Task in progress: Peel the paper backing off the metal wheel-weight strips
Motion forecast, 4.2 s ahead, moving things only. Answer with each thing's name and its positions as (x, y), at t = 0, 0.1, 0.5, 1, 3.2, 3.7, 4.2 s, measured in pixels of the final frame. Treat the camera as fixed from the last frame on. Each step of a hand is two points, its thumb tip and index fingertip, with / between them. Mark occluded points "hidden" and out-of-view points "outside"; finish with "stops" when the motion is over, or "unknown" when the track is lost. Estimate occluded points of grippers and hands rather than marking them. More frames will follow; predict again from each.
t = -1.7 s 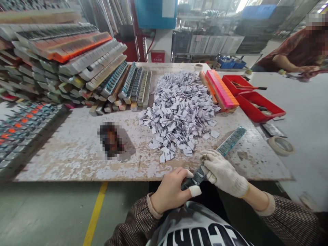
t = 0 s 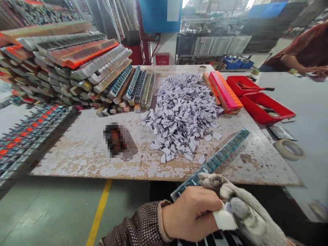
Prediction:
small grey paper piece: hidden hidden hidden hidden hidden (220, 185) (215, 176)
left hand: (234, 219)/(205, 216) (225, 201)/(201, 205) (218, 198)/(208, 203) (199, 199)/(193, 181) (210, 186)/(192, 188) (216, 189)/(197, 192) (210, 195)/(198, 186)

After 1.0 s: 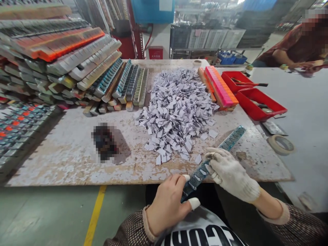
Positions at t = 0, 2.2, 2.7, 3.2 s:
small grey paper piece: hidden hidden (218, 190) (212, 179)
left hand: (196, 202)/(190, 183) (208, 191)/(189, 194) (214, 194)/(194, 198) (208, 201)/(195, 190)
right hand: (209, 165)/(207, 166) (209, 171)/(204, 161) unknown

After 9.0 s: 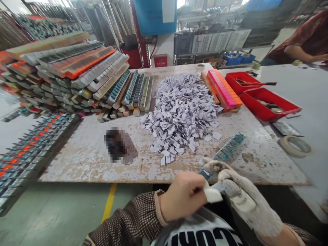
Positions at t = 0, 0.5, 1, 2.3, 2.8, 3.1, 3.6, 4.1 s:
long blue slotted strip: (203, 176) (205, 173) (200, 179) hidden (199, 185) (205, 176) (206, 174) (200, 178)
small grey paper piece: hidden hidden hidden (197, 162) (207, 168) (214, 181) (223, 189) (229, 157)
left hand: (221, 196)/(197, 198) (211, 186)/(203, 189) (192, 146)/(194, 146) (201, 166)/(192, 165) (208, 176)/(198, 182) (216, 187)/(196, 193) (215, 187)/(201, 194) (196, 151)/(201, 145)

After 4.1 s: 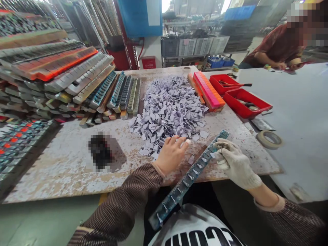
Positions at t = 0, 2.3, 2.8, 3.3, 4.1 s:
long blue slotted strip: (190, 178) (199, 175) (192, 180) (185, 186) (185, 186)
left hand: (185, 152)/(190, 146) (205, 181)/(196, 185) (209, 184)/(195, 189) (195, 198)/(186, 178) (189, 199)/(184, 184)

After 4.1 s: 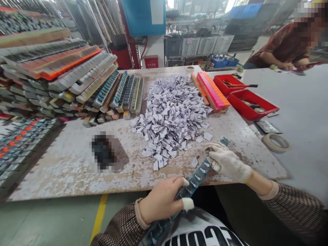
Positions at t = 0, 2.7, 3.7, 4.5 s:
long blue slotted strip: (189, 189) (196, 178) (185, 192) (187, 186)
left hand: (192, 203)/(187, 187) (203, 186)/(195, 183) (162, 222)/(164, 204) (191, 151)/(192, 144)
right hand: (208, 156)/(208, 159) (221, 163)/(217, 164) (213, 153)/(212, 154) (241, 157)/(234, 150)

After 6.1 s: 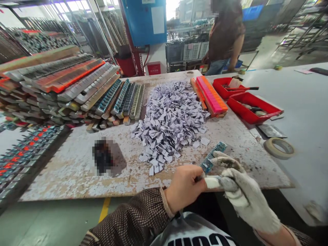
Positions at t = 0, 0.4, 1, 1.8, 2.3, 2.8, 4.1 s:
long blue slotted strip: hidden hidden (182, 196) (178, 201) (186, 191) (192, 184) (182, 196)
small grey paper piece: hidden hidden hidden (190, 167) (199, 186) (207, 188) (214, 155)
left hand: (215, 181)/(197, 187) (211, 185)/(203, 190) (164, 150)/(165, 149) (190, 169)/(183, 168) (200, 192)/(184, 201) (205, 190)/(188, 198) (179, 159)/(176, 157)

